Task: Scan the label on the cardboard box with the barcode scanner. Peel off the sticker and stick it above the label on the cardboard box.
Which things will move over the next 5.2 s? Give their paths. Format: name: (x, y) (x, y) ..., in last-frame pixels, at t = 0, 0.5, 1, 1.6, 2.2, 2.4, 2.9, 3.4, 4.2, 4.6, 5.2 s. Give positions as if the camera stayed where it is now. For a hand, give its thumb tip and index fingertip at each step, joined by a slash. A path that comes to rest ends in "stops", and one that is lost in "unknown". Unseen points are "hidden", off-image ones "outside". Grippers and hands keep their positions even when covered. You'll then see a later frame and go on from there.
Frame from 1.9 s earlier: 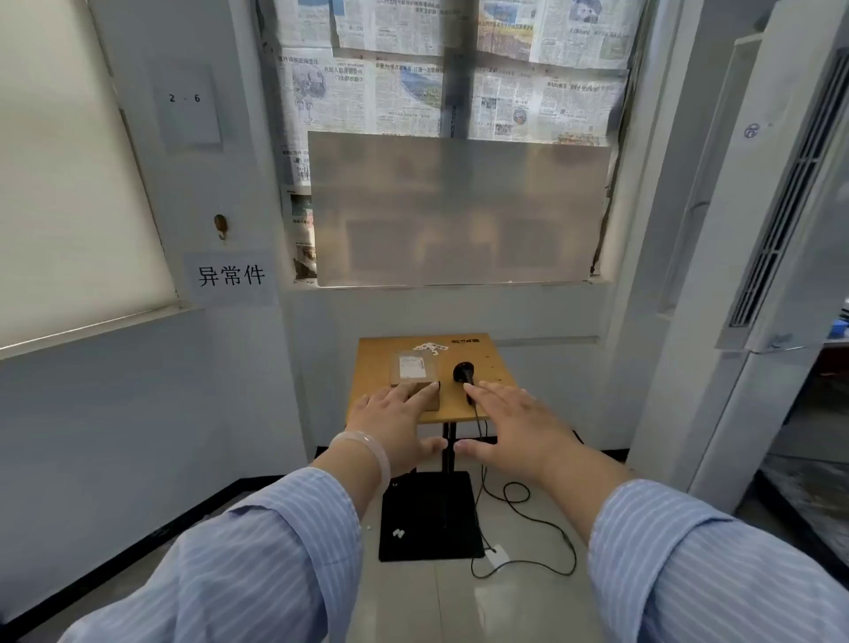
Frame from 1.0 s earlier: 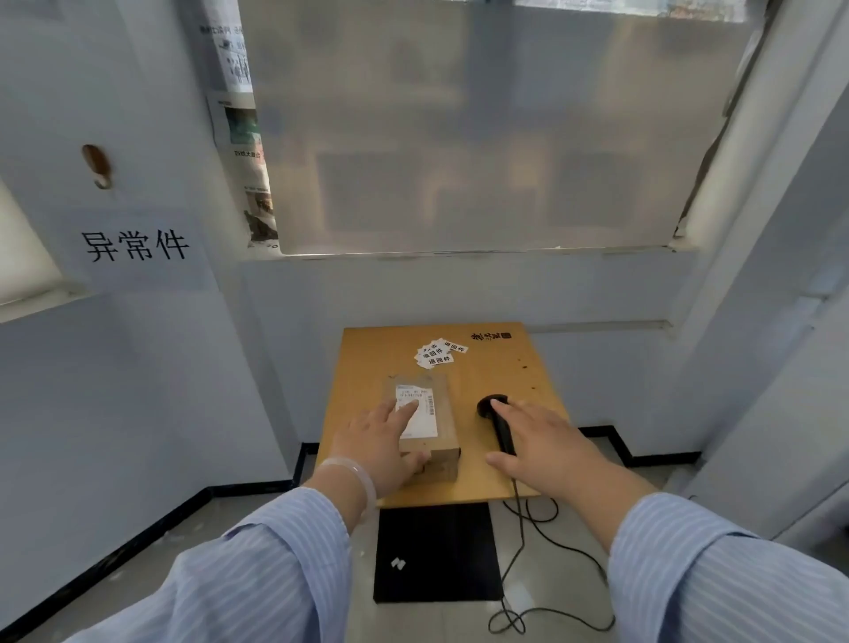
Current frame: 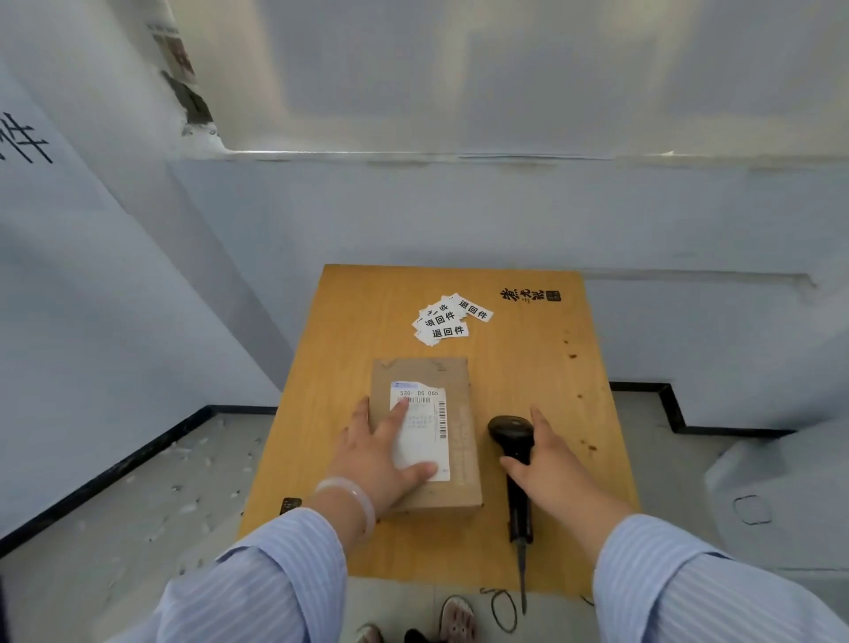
cardboard box with shipping label: (424, 432) (424, 424) (416, 371) (421, 370) (420, 377) (420, 380) (427, 402) (426, 423) stops
black barcode scanner: (516, 467) (518, 448) (467, 392) (449, 383) (449, 387) (449, 387) (494, 419) (502, 448) (502, 458) stops
white 退回件 sticker: (448, 331) (448, 331) (448, 331) (448, 331) (448, 331) (448, 331) (448, 331) (448, 331) (448, 331) (445, 334) (437, 315)
left hand: (434, 463)/(402, 394) (420, 467)/(386, 388) (420, 414)/(381, 339) (420, 413)/(386, 338) (422, 418)/(384, 345) (424, 421)/(385, 347) (424, 442)/(386, 365) (416, 460)/(378, 382) (405, 318)/(411, 313) (423, 329)/(428, 322) (422, 311)/(419, 319)
right hand: (500, 456)/(533, 403) (500, 427)/(530, 386) (444, 379)/(491, 323) (426, 380)/(458, 329) (426, 381)/(455, 332) (427, 381)/(457, 332) (470, 398)/(502, 359) (477, 424)/(511, 396) (475, 336)/(473, 324) (457, 332)/(458, 319) (453, 315)/(452, 312)

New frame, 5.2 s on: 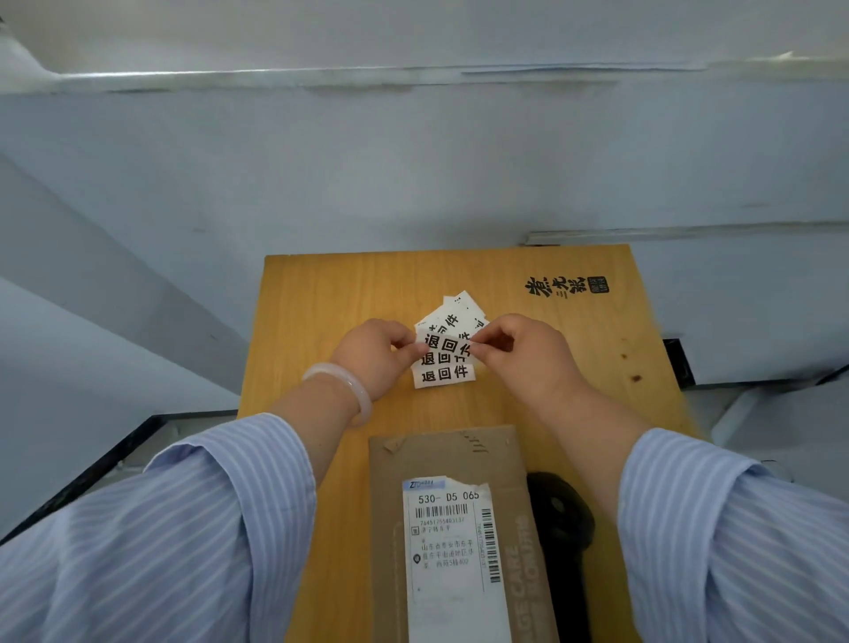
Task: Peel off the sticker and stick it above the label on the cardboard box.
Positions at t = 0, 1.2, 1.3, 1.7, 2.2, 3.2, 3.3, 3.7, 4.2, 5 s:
white 退回件 sticker: (447, 346) (563, 471) (566, 483) (581, 511) (572, 498) (548, 505) (547, 512) (531, 546) (515, 524) (491, 563)
left hand: (424, 340)/(419, 349) (442, 473)/(464, 462) (449, 482)/(470, 475) (465, 517)/(493, 532) (481, 511)/(494, 518) (501, 513)/(504, 525) (500, 513)/(502, 525) (532, 536)/(526, 526) (375, 521)/(384, 544) (462, 555)/(475, 547)
right hand: (472, 344)/(471, 340) (662, 457)/(643, 440) (672, 467)/(653, 450) (692, 483)/(656, 452) (624, 486)/(632, 424) (597, 488)/(629, 397) (586, 498)/(624, 438) (535, 548)/(529, 513) (590, 507)/(583, 531) (511, 547)/(510, 568)

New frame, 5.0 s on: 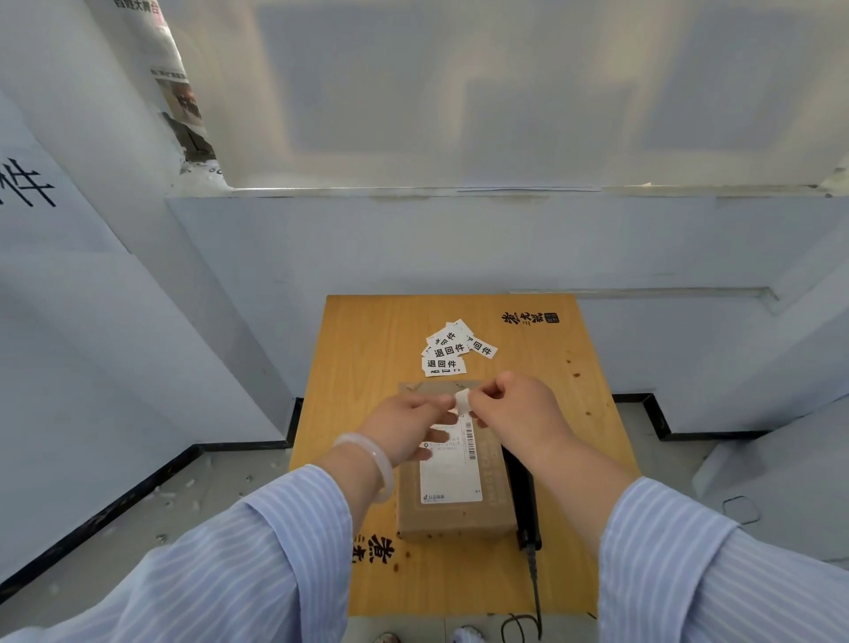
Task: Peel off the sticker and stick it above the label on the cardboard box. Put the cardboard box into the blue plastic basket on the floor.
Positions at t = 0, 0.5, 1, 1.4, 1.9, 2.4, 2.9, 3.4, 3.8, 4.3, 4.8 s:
cardboard box with shipping label: (454, 459) (454, 459) (454, 459) (454, 459) (453, 455) (443, 412) (341, 374) outside hidden hidden outside
white 退回件 sticker: (463, 400) (460, 390) (450, 393) (447, 395) (449, 394) (441, 352) (320, 298) outside hidden hidden outside
left hand: (449, 395)/(456, 403) (444, 384)/(452, 391) (437, 386)/(426, 399) (432, 389)/(413, 390) (431, 423)/(413, 381) (444, 457)/(418, 374) (354, 423)/(294, 334) outside unknown
right hand: (473, 393)/(472, 402) (478, 384)/(484, 386) (471, 390)/(474, 394) (465, 389)/(483, 393) (469, 432)/(477, 389) (451, 448)/(466, 365) (357, 423)/(361, 319) outside unknown

